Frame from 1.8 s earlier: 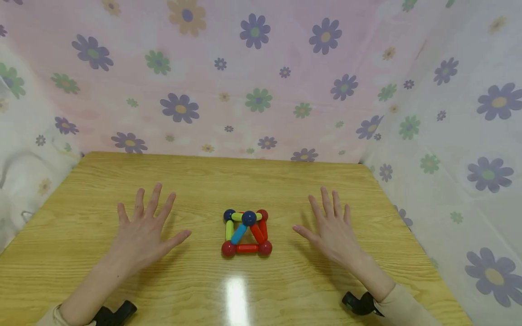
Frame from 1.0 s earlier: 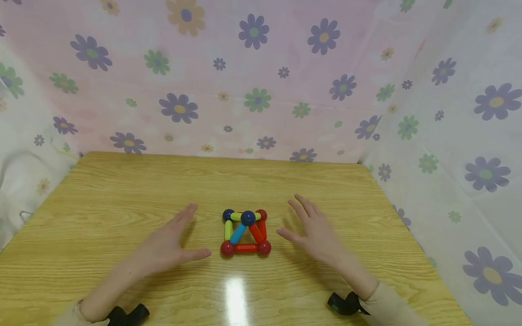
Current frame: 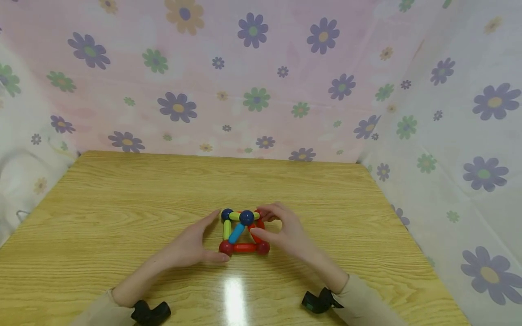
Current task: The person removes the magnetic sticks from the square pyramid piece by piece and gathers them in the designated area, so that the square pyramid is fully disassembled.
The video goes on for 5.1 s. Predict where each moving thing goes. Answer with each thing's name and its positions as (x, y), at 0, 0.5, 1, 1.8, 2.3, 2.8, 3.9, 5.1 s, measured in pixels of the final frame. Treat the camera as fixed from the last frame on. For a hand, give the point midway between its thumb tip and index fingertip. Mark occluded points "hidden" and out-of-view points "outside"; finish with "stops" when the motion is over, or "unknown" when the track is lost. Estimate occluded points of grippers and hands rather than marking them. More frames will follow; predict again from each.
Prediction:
dark blue magnetic ball: (246, 217) (246, 217) (246, 218) (247, 217) (248, 217) (249, 217) (276, 217) (290, 227)
red magnetic stick: (255, 235) (255, 235) hidden hidden hidden hidden (267, 234) (275, 238)
right hand: (258, 222) (249, 221) (242, 223) (242, 221) (243, 222) (244, 222) (272, 223) (290, 233)

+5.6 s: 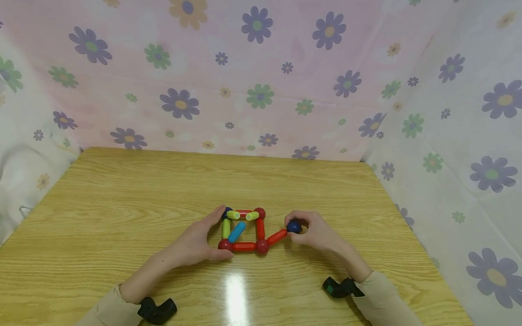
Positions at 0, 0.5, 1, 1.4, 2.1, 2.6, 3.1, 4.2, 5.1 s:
dark blue magnetic ball: (294, 227) (294, 224) (294, 215) (290, 204) (284, 184) (280, 177) (280, 172) stops
right hand: (292, 233) (291, 229) (293, 218) (291, 206) (288, 184) (284, 177) (283, 171) stops

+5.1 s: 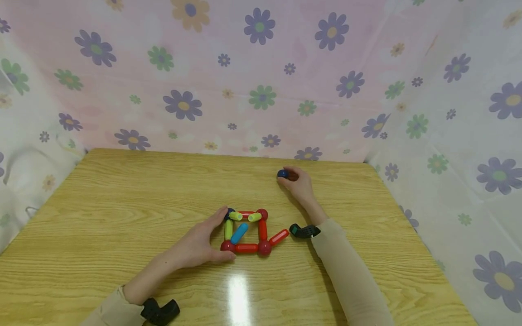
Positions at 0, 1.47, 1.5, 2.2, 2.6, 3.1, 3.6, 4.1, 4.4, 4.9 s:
right hand: (286, 173) (286, 172) (286, 172) (291, 186) (287, 207) (281, 230) (277, 242) stops

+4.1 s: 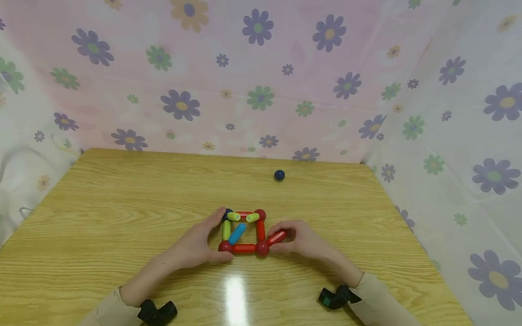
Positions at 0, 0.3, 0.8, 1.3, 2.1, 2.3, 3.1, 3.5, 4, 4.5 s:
red magnetic stick: (277, 237) (277, 237) (277, 238) (279, 239) (280, 238) (280, 237) (302, 182) (299, 176) (298, 178) (296, 183)
right hand: (274, 244) (274, 245) (274, 245) (275, 247) (276, 246) (277, 243) (299, 183) (299, 174) (300, 177) (300, 182)

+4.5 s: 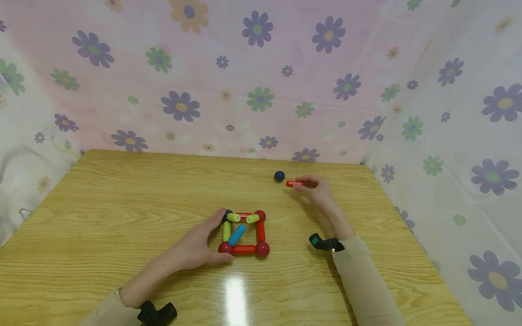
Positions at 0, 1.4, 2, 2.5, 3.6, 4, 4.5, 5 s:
right hand: (300, 183) (299, 189) (299, 188) (299, 188) (273, 200) (265, 212) (260, 217) (258, 218)

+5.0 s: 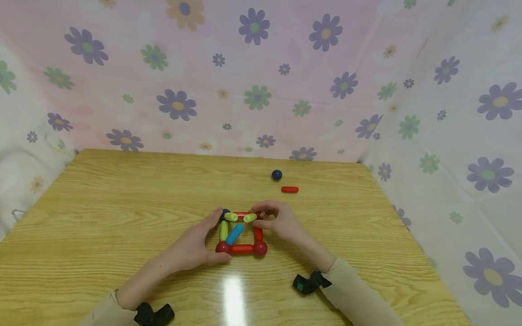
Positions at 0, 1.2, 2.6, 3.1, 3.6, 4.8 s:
lime green magnetic stick: (250, 217) (258, 214) (273, 213) (274, 214) (274, 215) (294, 187)
right hand: (256, 217) (257, 217) (269, 215) (268, 216) (268, 216) (290, 187)

